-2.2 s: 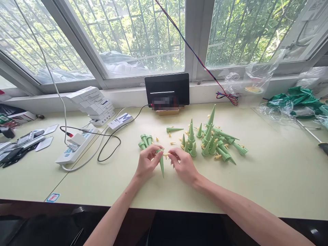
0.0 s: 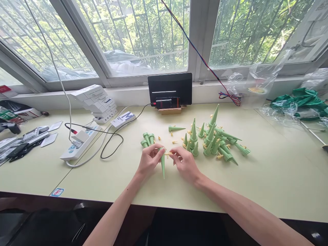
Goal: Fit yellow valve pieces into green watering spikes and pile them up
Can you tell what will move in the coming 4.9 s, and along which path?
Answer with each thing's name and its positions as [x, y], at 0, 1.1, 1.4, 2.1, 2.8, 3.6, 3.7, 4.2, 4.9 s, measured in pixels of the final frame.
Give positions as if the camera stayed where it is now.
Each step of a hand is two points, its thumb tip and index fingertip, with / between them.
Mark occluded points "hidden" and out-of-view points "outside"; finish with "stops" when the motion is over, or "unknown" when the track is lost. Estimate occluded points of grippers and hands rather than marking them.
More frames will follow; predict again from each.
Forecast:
right hand: [171, 154]/[169, 155] [170, 154]/[170, 157] [170, 155]/[170, 158] [170, 154]/[169, 156] [171, 153]/[172, 161] [171, 153]/[172, 163] [170, 154]/[170, 159] [170, 154]/[171, 162] [170, 155]/[169, 158]

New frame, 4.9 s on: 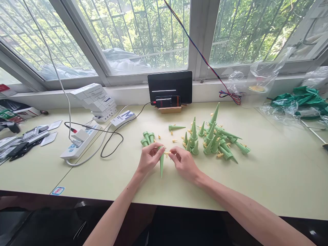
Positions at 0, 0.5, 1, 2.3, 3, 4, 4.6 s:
green watering spike: [161, 162] [162, 163] [162, 163] [162, 162] [164, 164] [164, 155] [165, 156]
left hand: [165, 149]/[165, 150] [165, 150]/[166, 151] [165, 149]/[165, 151] [166, 150]/[165, 150] [167, 151]/[168, 152] [170, 155]/[167, 148] [170, 156]/[168, 149]
right hand: [170, 154]/[169, 156] [171, 153]/[174, 163] [170, 155]/[168, 156] [170, 154]/[169, 155] [171, 153]/[173, 162] [171, 152]/[169, 153] [173, 152]/[172, 157]

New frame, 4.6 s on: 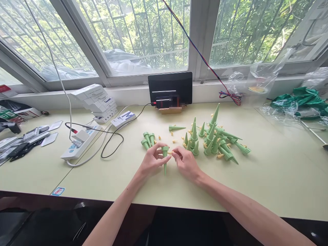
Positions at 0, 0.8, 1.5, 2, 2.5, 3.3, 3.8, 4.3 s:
right hand: [173, 153]/[172, 157] [174, 151]/[177, 162] [173, 153]/[173, 158] [174, 152]/[178, 162] [174, 151]/[176, 162] [173, 150]/[175, 161] [176, 146]/[177, 159] [175, 147]/[175, 159]

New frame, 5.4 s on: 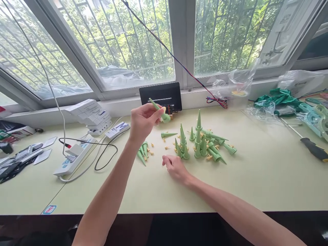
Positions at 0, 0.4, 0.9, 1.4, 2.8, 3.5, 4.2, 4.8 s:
green watering spike: [160, 111] [179, 114] [182, 118] [182, 121] stops
left hand: [167, 110]/[164, 111] [187, 113]/[183, 114] [190, 117]/[185, 119] [189, 121]/[185, 122] [162, 124]/[163, 129] [155, 146]/[156, 146] [159, 136]/[164, 131] [167, 135]/[169, 133]
right hand: [163, 156]/[164, 168] [163, 156]/[164, 168] [163, 156]/[164, 168] [163, 157]/[164, 168] [163, 157]/[165, 168] [162, 161]/[165, 170] [162, 164]/[168, 171] [162, 164]/[168, 171]

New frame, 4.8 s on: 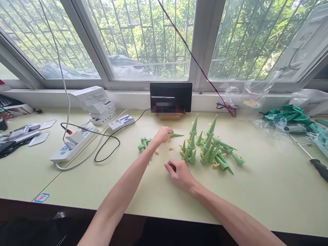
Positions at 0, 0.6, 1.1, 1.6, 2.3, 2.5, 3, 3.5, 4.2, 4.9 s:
green watering spike: [175, 135] [171, 138] [166, 145] [164, 141] [166, 151] [166, 152] [163, 154] [156, 147] stops
left hand: [172, 134]/[174, 133] [168, 137]/[170, 137] [163, 147]/[163, 150] [164, 144]/[164, 148] [167, 153]/[166, 156] [167, 154]/[166, 157] [166, 153]/[163, 157] [158, 144]/[155, 151] [154, 142]/[153, 149] [155, 143]/[155, 148]
right hand: [167, 164]/[172, 172] [166, 165]/[173, 172] [167, 165]/[174, 172] [168, 162]/[170, 169] [167, 162]/[168, 163] [166, 162]/[168, 164] [166, 165]/[166, 166] [165, 165]/[165, 169] [166, 149]/[162, 149] [166, 150]/[162, 151]

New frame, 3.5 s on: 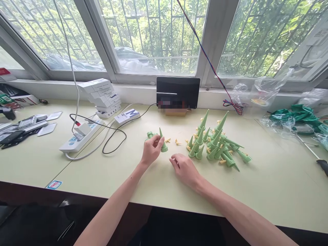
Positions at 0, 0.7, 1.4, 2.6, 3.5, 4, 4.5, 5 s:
green watering spike: [162, 141] [159, 140] [160, 140] [166, 149] [169, 150] stops
yellow valve piece: [168, 141] hidden hidden [176, 156] stops
left hand: [165, 138]/[162, 145] [161, 136]/[160, 143] [162, 137]/[162, 142] [169, 144]/[167, 150] [172, 146]/[169, 151] [171, 145]/[170, 150] [172, 146]/[171, 151] [173, 148]/[172, 152]
right hand: [172, 159]/[171, 162] [171, 143]/[167, 143] [171, 145]/[167, 145] [176, 156]/[174, 156] [177, 155]/[176, 156] [176, 156]/[176, 159] stops

